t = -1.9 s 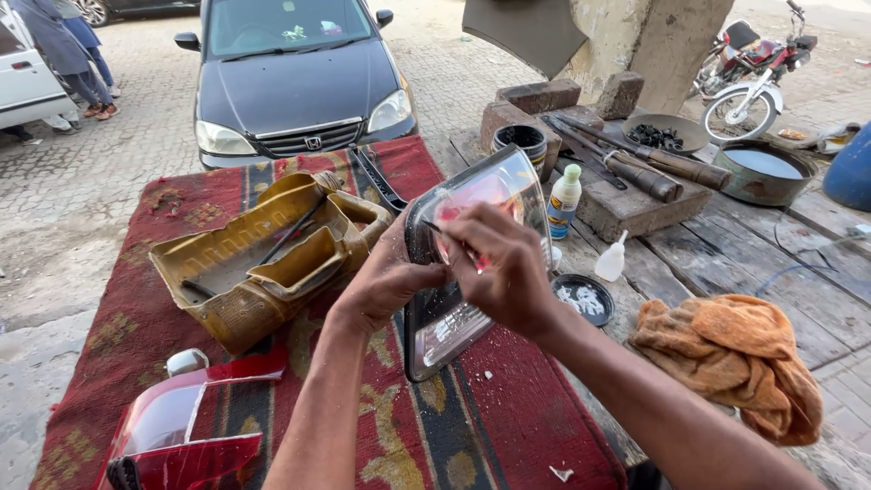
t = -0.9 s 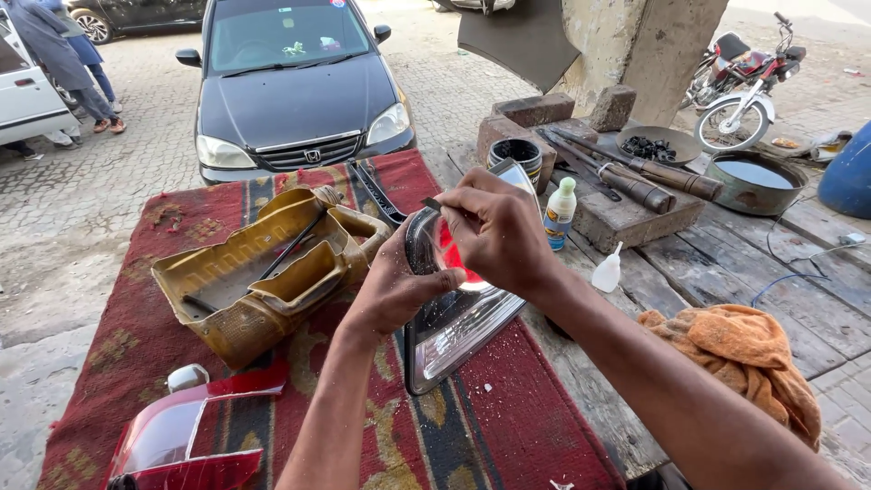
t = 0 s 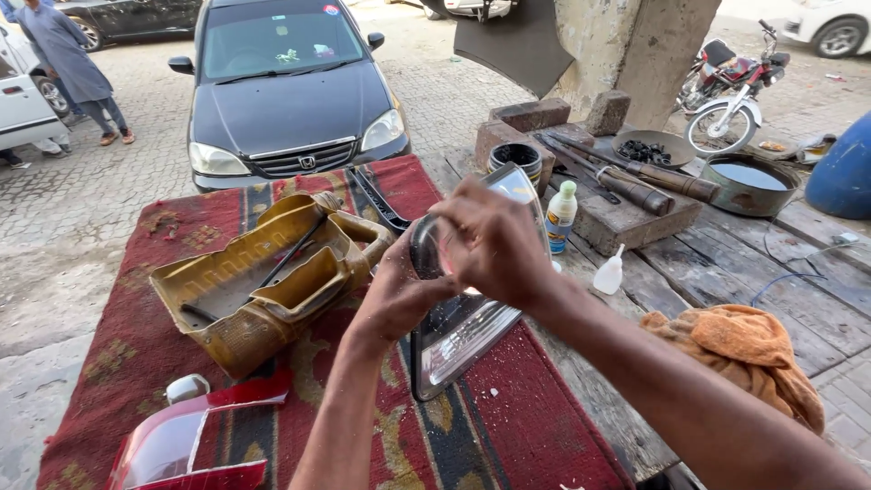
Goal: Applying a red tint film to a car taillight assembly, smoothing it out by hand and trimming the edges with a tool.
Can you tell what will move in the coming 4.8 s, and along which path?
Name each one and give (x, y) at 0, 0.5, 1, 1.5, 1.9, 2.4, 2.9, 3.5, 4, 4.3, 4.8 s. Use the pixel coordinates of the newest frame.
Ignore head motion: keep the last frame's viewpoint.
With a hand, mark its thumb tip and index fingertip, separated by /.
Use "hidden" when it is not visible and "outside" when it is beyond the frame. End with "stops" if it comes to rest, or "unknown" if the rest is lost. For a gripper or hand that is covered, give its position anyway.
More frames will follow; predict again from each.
steel snap-off knife blade: hidden hidden hidden hidden hidden hidden (440, 207) (466, 217) (488, 221) (487, 229) (486, 236)
left hand: (481, 282)/(460, 246) (477, 276)/(455, 253) (479, 281)/(452, 257) (486, 283)/(463, 244) (472, 284)/(453, 249) (477, 279)/(460, 236) (482, 277)/(464, 233) (490, 273)/(465, 226) (463, 238)/(450, 226) (430, 215)/(448, 228) (453, 233)/(451, 245)
right hand: (440, 225)/(430, 221) (422, 243)/(409, 243) (436, 239)/(426, 238) (443, 232)/(437, 245) (430, 242)/(421, 246) (440, 232)/(426, 234) (450, 215)/(442, 211) (474, 225)/(474, 217) (494, 231)/(491, 224) (490, 240)/(491, 230) (493, 245)/(492, 233)

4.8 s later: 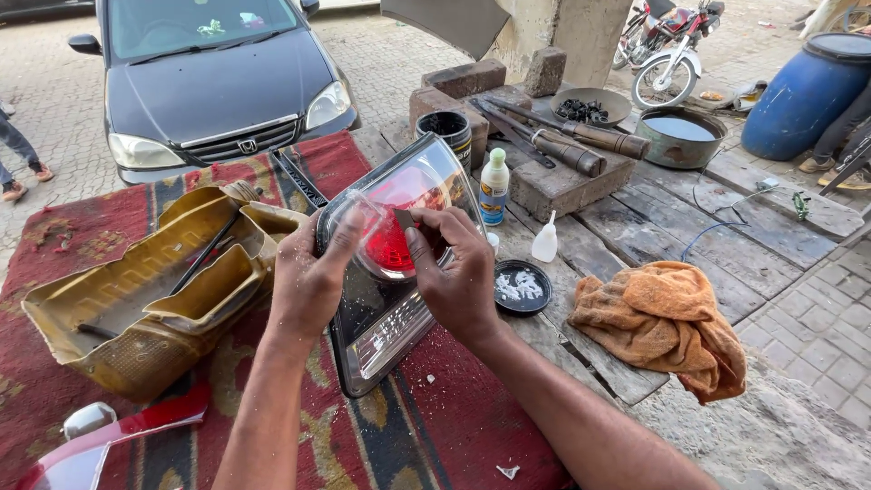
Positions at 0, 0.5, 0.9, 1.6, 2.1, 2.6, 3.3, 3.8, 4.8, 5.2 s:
car taillight assembly with round red lens: (396, 267) (394, 267) (392, 266) (397, 265) (402, 255) (373, 240) (378, 241) (372, 249) stops
steel snap-off knife blade: (404, 219) (404, 222) (404, 222) (405, 224) (429, 207) (441, 211) (435, 218) (433, 220) (426, 270) (447, 367)
left hand: (363, 220)/(367, 232) (354, 218)/(361, 242) (365, 215)/(360, 245) (311, 209)/(346, 242) (397, 241)/(350, 183) (452, 284)/(406, 231) (340, 247)/(287, 218) (272, 232)/(310, 284) (320, 219)/(321, 264) (329, 206)/(332, 257)
right hand: (412, 228)/(410, 216) (413, 232)/(410, 218) (412, 230)/(410, 216) (413, 233)/(409, 218) (436, 215)/(436, 206) (441, 220)/(440, 218) (438, 226)/(434, 225) (439, 228)/(434, 229) (411, 259)/(408, 259) (425, 246)/(419, 242)

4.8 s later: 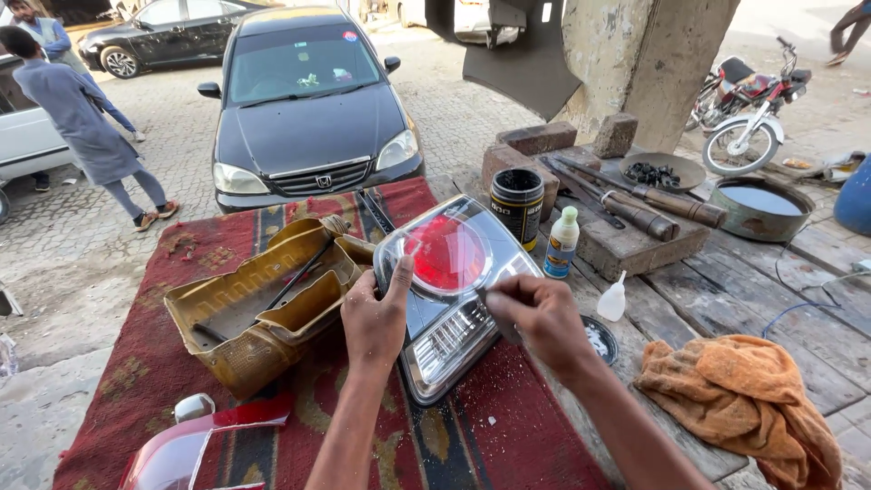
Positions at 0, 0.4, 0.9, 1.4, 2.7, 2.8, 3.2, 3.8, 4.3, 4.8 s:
car taillight assembly with round red lens: (450, 289) (453, 291) (457, 282) (496, 239) (500, 248) (496, 248) (497, 247) (504, 250) stops
steel snap-off knife blade: (498, 313) (510, 410) stops
left hand: (413, 255)/(405, 295) (426, 245)/(420, 290) (419, 254)/(422, 288) (421, 244)/(457, 248) (432, 210)/(377, 184) (478, 224)/(452, 179) (507, 231)/(481, 182) (491, 232)/(459, 180) (468, 229)/(443, 185) (402, 213)/(360, 199)
right hand: (487, 301)/(483, 300) (502, 290)/(496, 286) (415, 392)/(401, 305) (513, 250)/(541, 242) (485, 240)/(528, 224) (514, 233)/(544, 233) (497, 221)/(525, 221) (500, 227)/(522, 220) (516, 229)/(531, 227) (540, 231)/(533, 224)

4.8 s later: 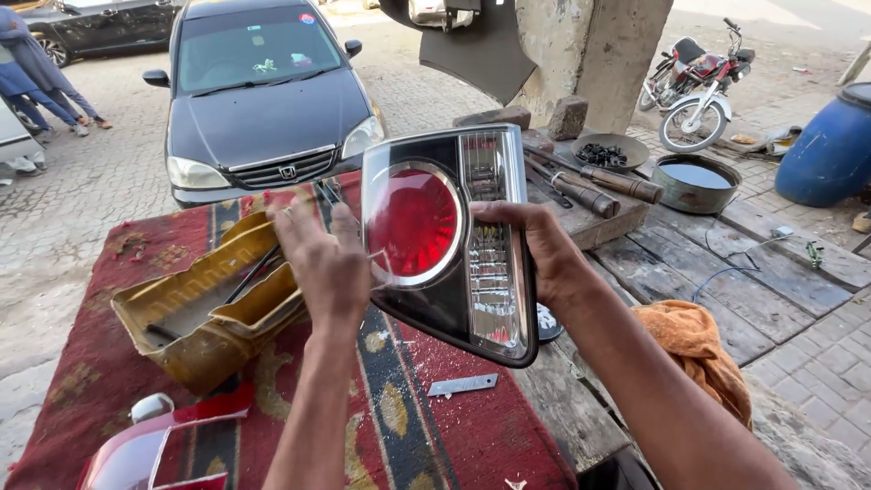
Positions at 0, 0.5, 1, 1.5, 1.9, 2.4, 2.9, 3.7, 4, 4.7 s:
car taillight assembly with round red lens: (446, 241) (443, 251) (426, 246) (440, 245) (454, 229) (446, 240) (429, 238) (443, 259) (444, 241) (434, 229)
left hand: (341, 204)/(301, 192) (354, 226)/(394, 218) (364, 225)/(390, 215) (354, 233)/(381, 231) (348, 222)/(290, 212) (357, 228)/(345, 219) (363, 233)/(378, 223) (400, 246)/(407, 255) (375, 235)/(396, 234) (305, 235)/(365, 206)
right hand: (475, 216)/(471, 209) (479, 186)/(474, 209) (366, 285)/(374, 223) (454, 198)/(496, 195) (459, 208)/(471, 196) (456, 217)/(463, 203) (458, 191)/(488, 181) (414, 195)/(429, 139) (480, 205)/(478, 215) (489, 223)/(480, 200)

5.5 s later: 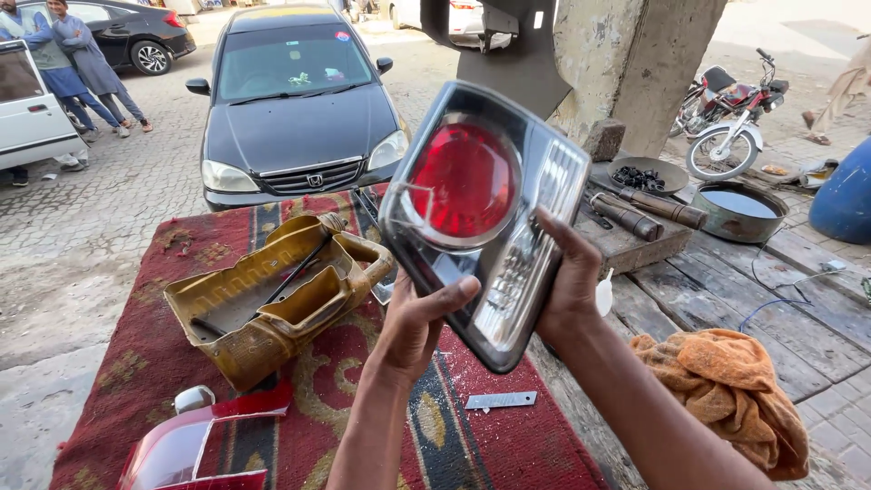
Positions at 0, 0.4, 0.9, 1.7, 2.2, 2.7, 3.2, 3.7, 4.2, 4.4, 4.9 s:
car taillight assembly with round red lens: (483, 218) (443, 242) (436, 264) (478, 250) (472, 294) (465, 305) (457, 316) (456, 320) (465, 312) (456, 320) (465, 317)
left hand: (485, 284)/(458, 233) (448, 263)/(414, 242) (438, 280)/(412, 243) (442, 319)/(431, 260) (453, 281)/(439, 261) (446, 296)/(433, 261) (448, 296)/(431, 276) (381, 246)/(402, 300) (351, 250)/(380, 240) (357, 247)/(436, 276) (368, 251)/(414, 301)
right hand: (533, 198)/(507, 200) (490, 227)/(498, 235) (458, 225)/(484, 150) (527, 202)/(542, 223) (529, 235)/(532, 278) (541, 241)/(531, 292) (519, 246)/(548, 215) (449, 295)/(484, 223) (377, 419)/(382, 305) (445, 330)/(463, 244) (417, 425)/(409, 325)

